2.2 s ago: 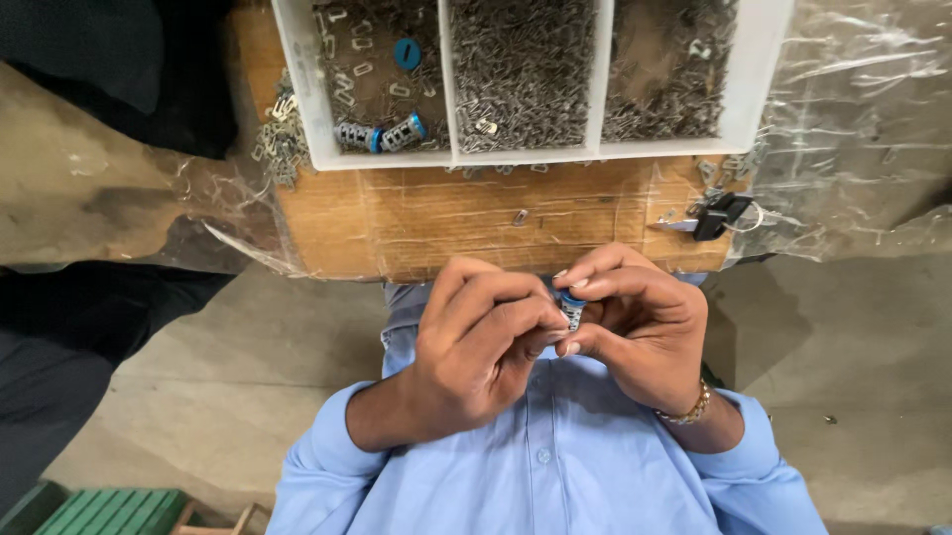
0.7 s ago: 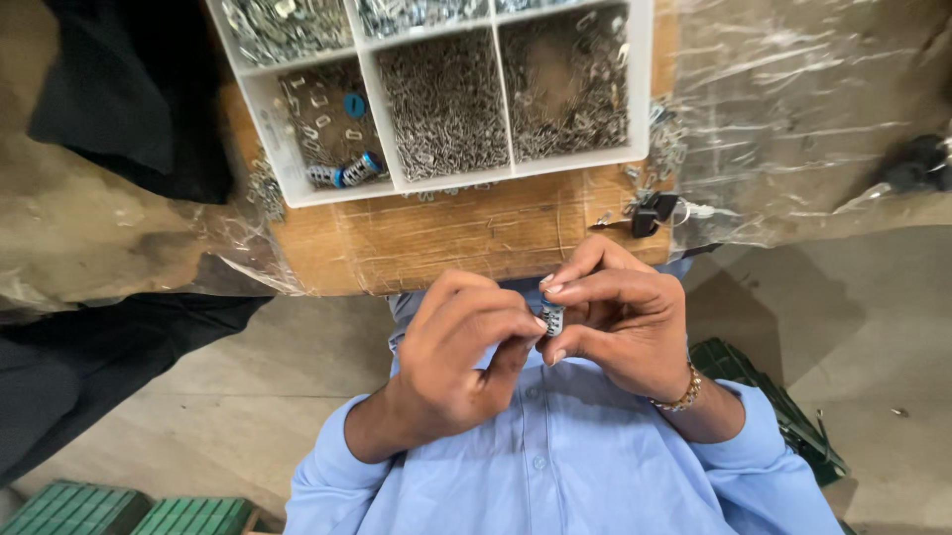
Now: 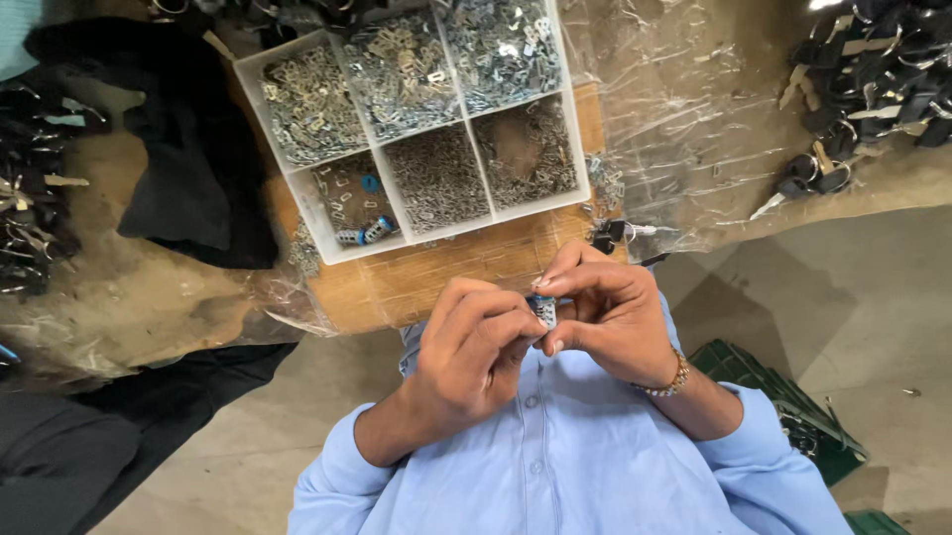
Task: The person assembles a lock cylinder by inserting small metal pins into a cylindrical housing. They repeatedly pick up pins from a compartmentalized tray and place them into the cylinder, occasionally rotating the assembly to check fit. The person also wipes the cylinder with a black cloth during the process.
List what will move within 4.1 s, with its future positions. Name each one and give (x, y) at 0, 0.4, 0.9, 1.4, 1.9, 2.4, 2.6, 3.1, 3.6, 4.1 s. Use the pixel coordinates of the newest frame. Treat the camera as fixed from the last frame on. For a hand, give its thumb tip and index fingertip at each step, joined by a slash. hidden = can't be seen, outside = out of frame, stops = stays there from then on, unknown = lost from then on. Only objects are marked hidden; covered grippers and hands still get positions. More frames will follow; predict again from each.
blue-capped lock cylinder: (544, 311) (482, 316) (499, 360) (817, 250) (446, 307) (514, 342) (568, 342) (454, 458) hidden hidden
blue-capped lock cylinder: (378, 229) (378, 229) (378, 229) (378, 229) (378, 229) (378, 229) (378, 229) (378, 229) (437, 196) (505, 158)
black-headed keys on a ring: (610, 235) (610, 235) (610, 235) (631, 235) (409, 333) (500, 390) (561, 397) hidden hidden hidden
left hand: (545, 334)/(531, 321) (470, 330)/(453, 324) (494, 380)/(489, 331) (600, 252)/(601, 236) (411, 326)/(392, 309) (496, 392)/(498, 374) (544, 420)/(558, 392) (411, 532)/outside (386, 224)/(384, 216) (414, 184)/(401, 162)
right hand: (548, 336)/(545, 292) (495, 345)/(490, 297) (519, 387)/(502, 338) (831, 265)/(835, 241) (483, 292)/(472, 267) (533, 338)/(526, 316) (588, 346)/(588, 323) (563, 348)/(543, 265) (525, 244)/(523, 218) (499, 165)/(491, 123)

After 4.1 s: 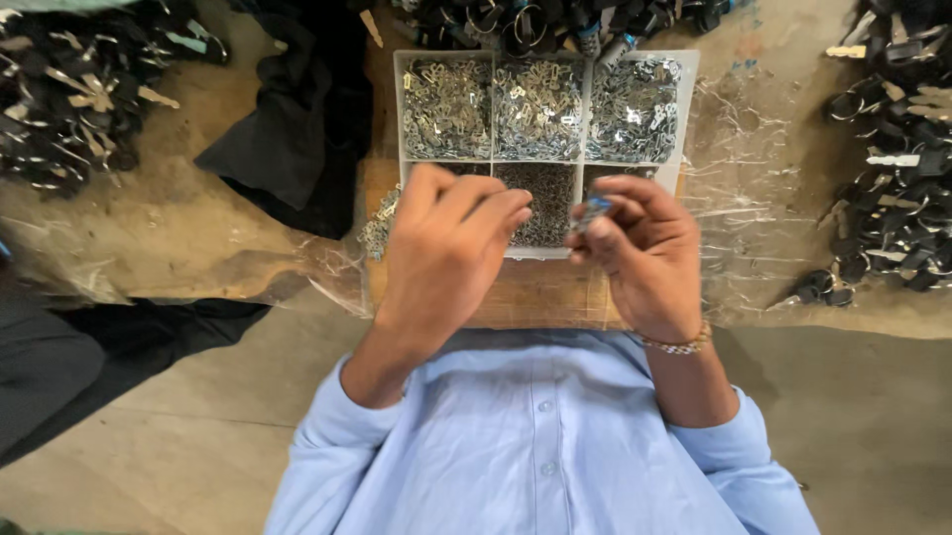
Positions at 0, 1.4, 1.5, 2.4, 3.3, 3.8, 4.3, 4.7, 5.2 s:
blue-capped lock cylinder: (592, 213) (565, 219) (562, 222) (560, 225) (571, 212) stops
left hand: (528, 218)/(528, 197) (556, 217)/(548, 210) (557, 222)/(546, 214) (546, 226)/(531, 217) (549, 215)/(539, 188) (560, 219)/(553, 209) (545, 220)/(544, 200) (557, 215)/(547, 195) (545, 213)/(544, 199)
right hand: (597, 220)/(599, 183) (565, 236)/(578, 214) (564, 239)/(576, 216) (562, 234)/(576, 208) (568, 233)/(589, 198) (568, 230)/(587, 205) (574, 229)/(593, 195) stops

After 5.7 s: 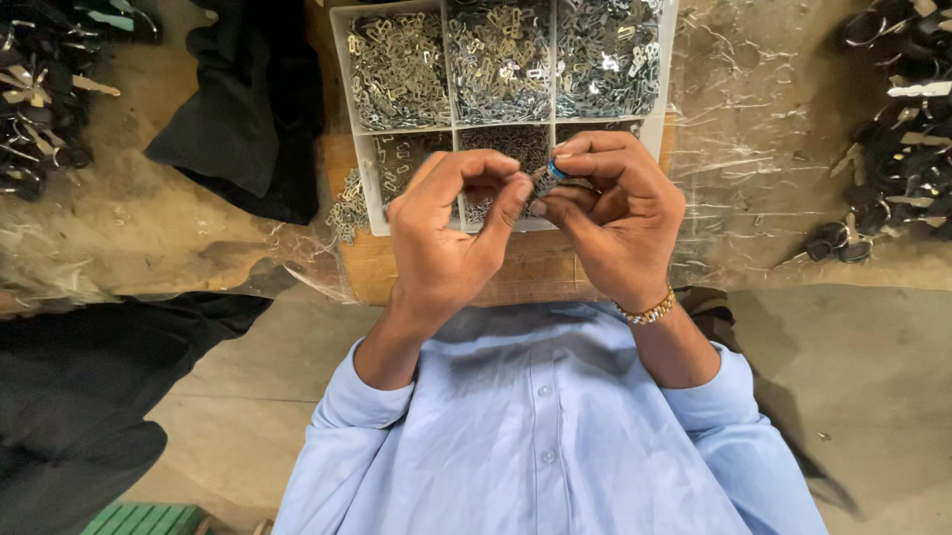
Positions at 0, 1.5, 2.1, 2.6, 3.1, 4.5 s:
blue-capped lock cylinder: (547, 180) (548, 195) (674, 319) (662, 376) (636, 346) (716, 328)
left hand: (521, 180)/(507, 164) (528, 194)/(495, 191) (701, 224)/(716, 201) unknown
right hand: (546, 196)/(564, 162) (540, 210)/(569, 188) (666, 342)/(692, 306) (648, 394)/(674, 368) (627, 362)/(647, 337) (700, 345)/(737, 321)

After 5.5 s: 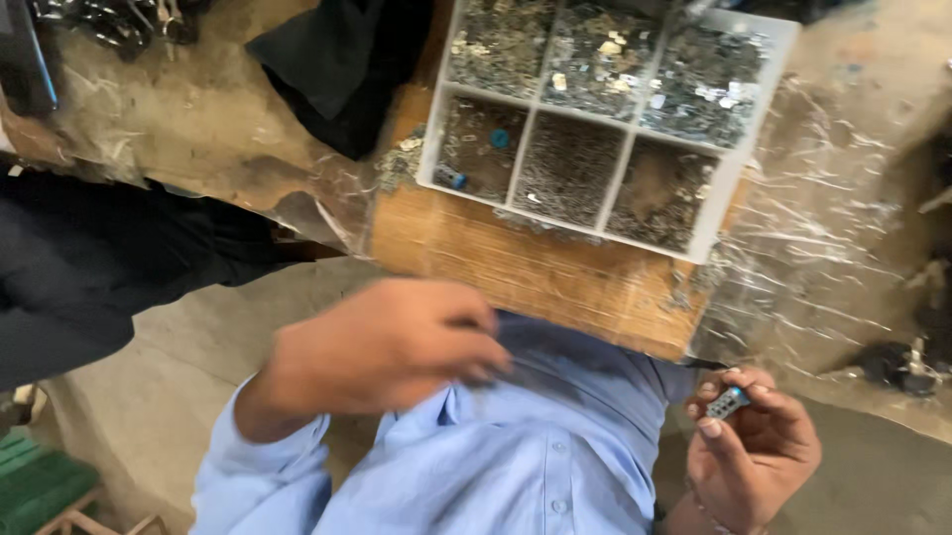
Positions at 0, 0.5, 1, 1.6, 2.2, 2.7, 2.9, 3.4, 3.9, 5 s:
blue-capped lock cylinder: (726, 403) (644, 372) (635, 363) (619, 337) (732, 408) (750, 443) (749, 436) (749, 438) (748, 435) (760, 430)
black cloth: (345, 67) (345, 67) (181, 46) (114, 185) (635, 531) (621, 522) (599, 490) (567, 467) (592, 474) (546, 433)
left hand: (466, 366)/(496, 355) (305, 42)/(278, 11) outside (76, 189)/(95, 148) outside outside outside outside outside (380, 524)/(514, 423)
right hand: (709, 424)/(754, 402) (629, 392)/(667, 363) (618, 381)/(650, 354) (612, 358)/(636, 329) (719, 427)/(749, 411) (724, 468)/(785, 453) (723, 460)/(780, 449) (721, 455)/(779, 449) (719, 461)/(771, 449) (728, 449)/(785, 433)

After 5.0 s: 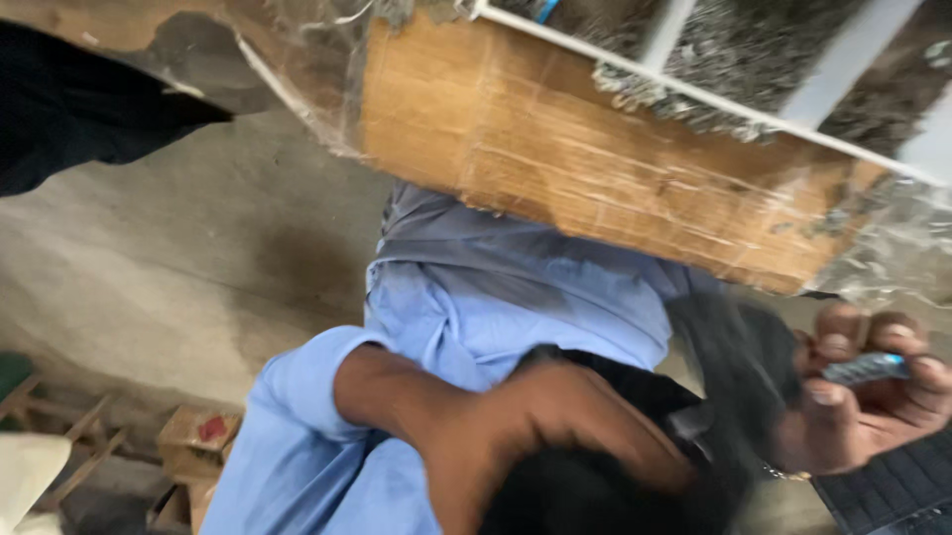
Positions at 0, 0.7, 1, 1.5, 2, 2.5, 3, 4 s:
blue-capped lock cylinder: (864, 369) (854, 359) (873, 356) (905, 355) (903, 341) (870, 342) (851, 343) (920, 368)
black cloth: (669, 424) (593, 378) (641, 513) (629, 398) (636, 379) (558, 319) (509, 338) (656, 468)
left hand: outside/(649, 433) (532, 462)/(594, 390) outside outside outside (478, 323)/(533, 308) (450, 330)/(505, 316) outside
right hand: (814, 383)/(903, 377) (817, 373)/(902, 366) (828, 375)/(914, 366) (865, 370)/outside (860, 362)/(949, 363) (827, 357)/(916, 347) (810, 359)/(891, 351) (894, 391)/outside

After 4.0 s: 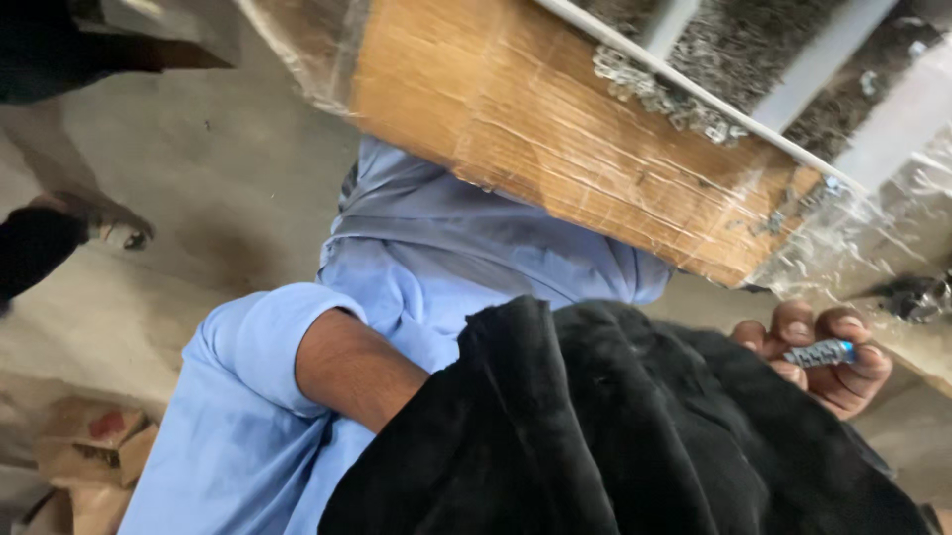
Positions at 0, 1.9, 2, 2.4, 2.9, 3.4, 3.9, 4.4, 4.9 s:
blue-capped lock cylinder: (820, 354) (775, 301) (781, 317) (757, 292) (763, 314) (734, 324) (720, 392) (719, 349) (836, 334)
black-headed keys on a ring: hidden hidden hidden hidden hidden hidden hidden outside (768, 271)
black cloth: (617, 438) outside outside stops
right hand: (799, 373)/(865, 378) (742, 316)/(807, 306) (746, 332)/(814, 321) (722, 318)/(791, 303) (729, 333)/(796, 325) (711, 340)/(772, 321) (696, 402)/(752, 391) (696, 362)/(749, 345) (800, 342)/(856, 333)

